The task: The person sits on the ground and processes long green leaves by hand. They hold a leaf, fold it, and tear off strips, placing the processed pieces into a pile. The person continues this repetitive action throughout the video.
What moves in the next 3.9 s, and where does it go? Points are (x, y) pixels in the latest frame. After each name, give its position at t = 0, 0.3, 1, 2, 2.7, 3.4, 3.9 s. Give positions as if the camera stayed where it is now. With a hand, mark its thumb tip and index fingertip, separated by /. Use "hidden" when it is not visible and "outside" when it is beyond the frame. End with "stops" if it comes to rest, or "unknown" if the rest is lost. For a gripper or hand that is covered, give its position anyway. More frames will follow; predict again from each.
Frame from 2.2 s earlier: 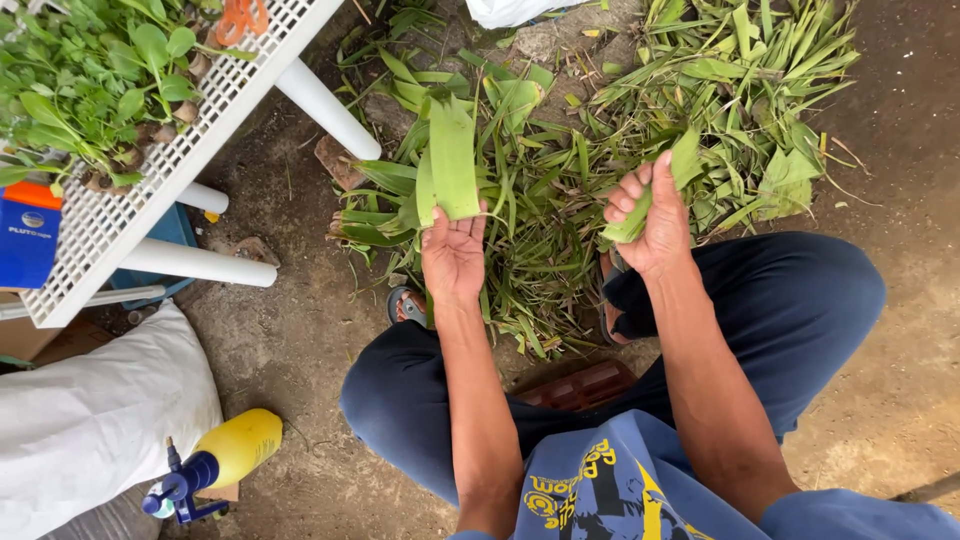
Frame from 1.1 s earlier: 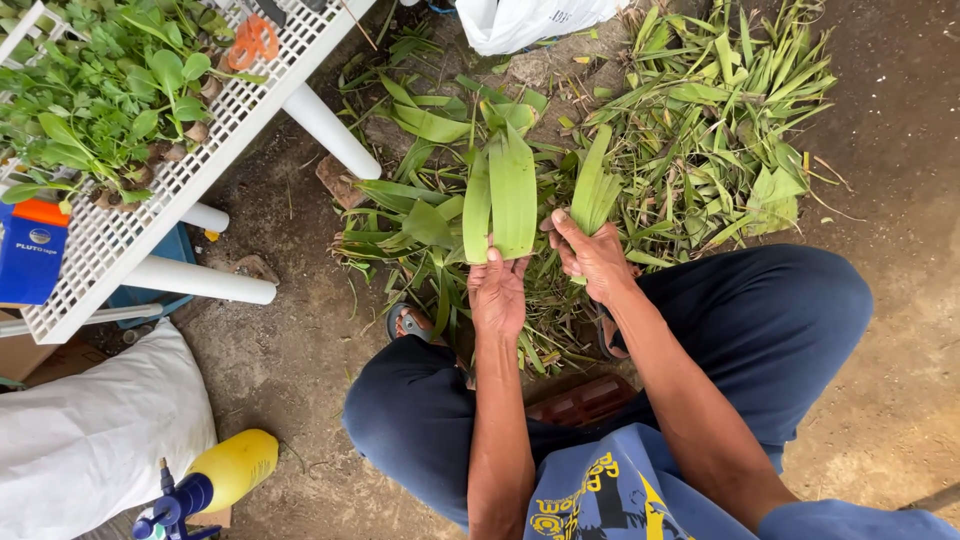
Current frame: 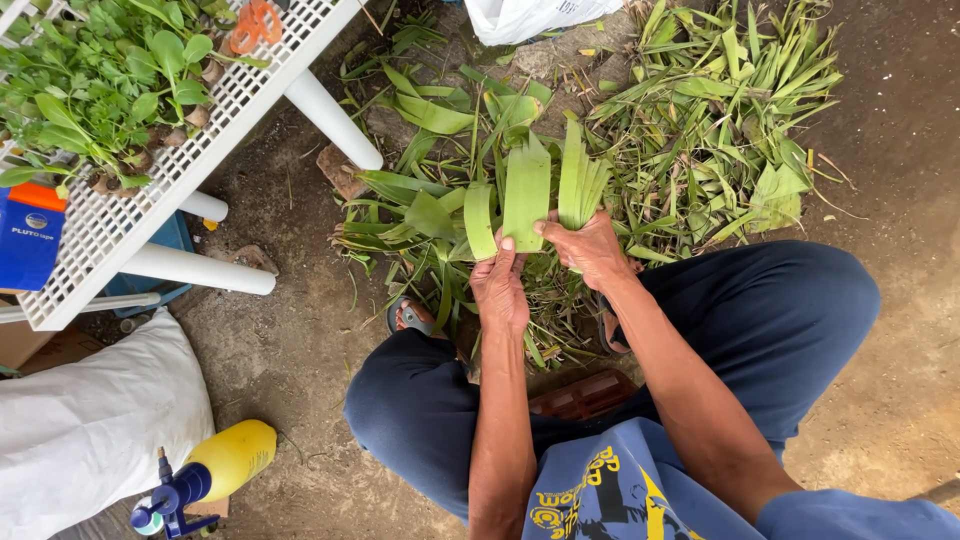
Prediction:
bunch of green leaf strips: (579, 185) (580, 183) (581, 183) (578, 184) (588, 185) (746, 104) (585, 190)
broad green leaf being split: (513, 202) (517, 204) (520, 206) (519, 208) (515, 207) (492, 226) (493, 223)
left hand: (510, 243)/(502, 230) (512, 243)/(504, 228) (515, 243)/(508, 229) (517, 241)/(509, 228) (519, 244)/(512, 231) (489, 247)/(488, 244) (496, 244)/(497, 244)
right hand: (541, 228)/(549, 225) (542, 231)/(551, 229) (546, 234)/(555, 232) (546, 235)/(553, 232) (548, 237)/(554, 234) (621, 107)/(644, 123) (541, 210)/(555, 214)

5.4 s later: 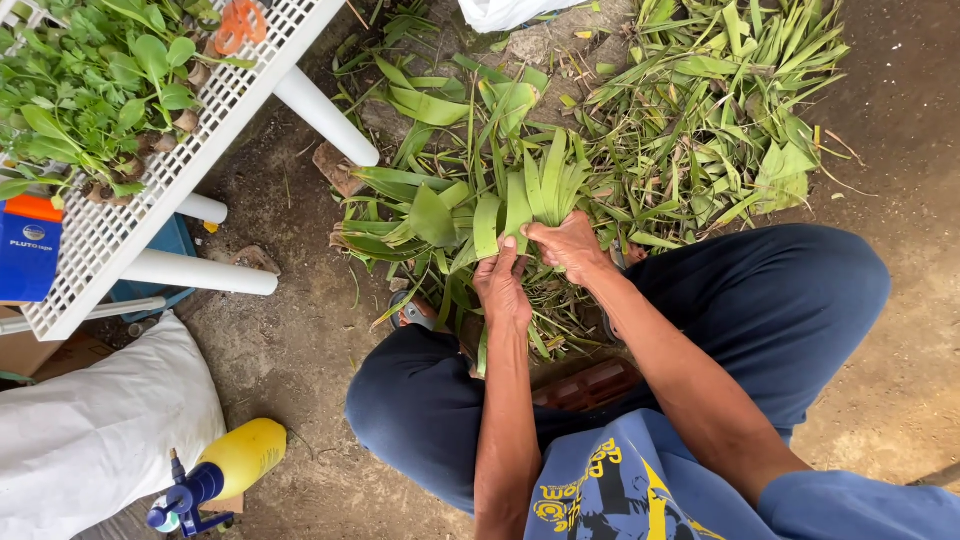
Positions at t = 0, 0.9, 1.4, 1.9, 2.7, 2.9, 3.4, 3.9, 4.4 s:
bunch of green leaf strips: (558, 183) (559, 188) (790, 8) (552, 195) (593, 168) (562, 185) (585, 169) outside outside
broad green leaf being split: (499, 214) (503, 207) (478, 227) (492, 224) (507, 223) (512, 214) (513, 220) (441, 188) (578, 144)
left hand: (510, 243)/(505, 237) (521, 247)/(514, 238) (474, 253)/(479, 247) (496, 241)/(497, 252) (521, 240)/(532, 239) (525, 239)/(527, 252) (498, 241)/(517, 241) (409, 177)/(421, 170) (627, 186)/(623, 186)
right hand: (529, 234)/(537, 233) (517, 225)/(527, 225) outside (523, 227)/(531, 226) (542, 202)/(549, 213) (533, 210)/(542, 231) (549, 218)/(564, 219) outside (932, 53)/(947, 23)

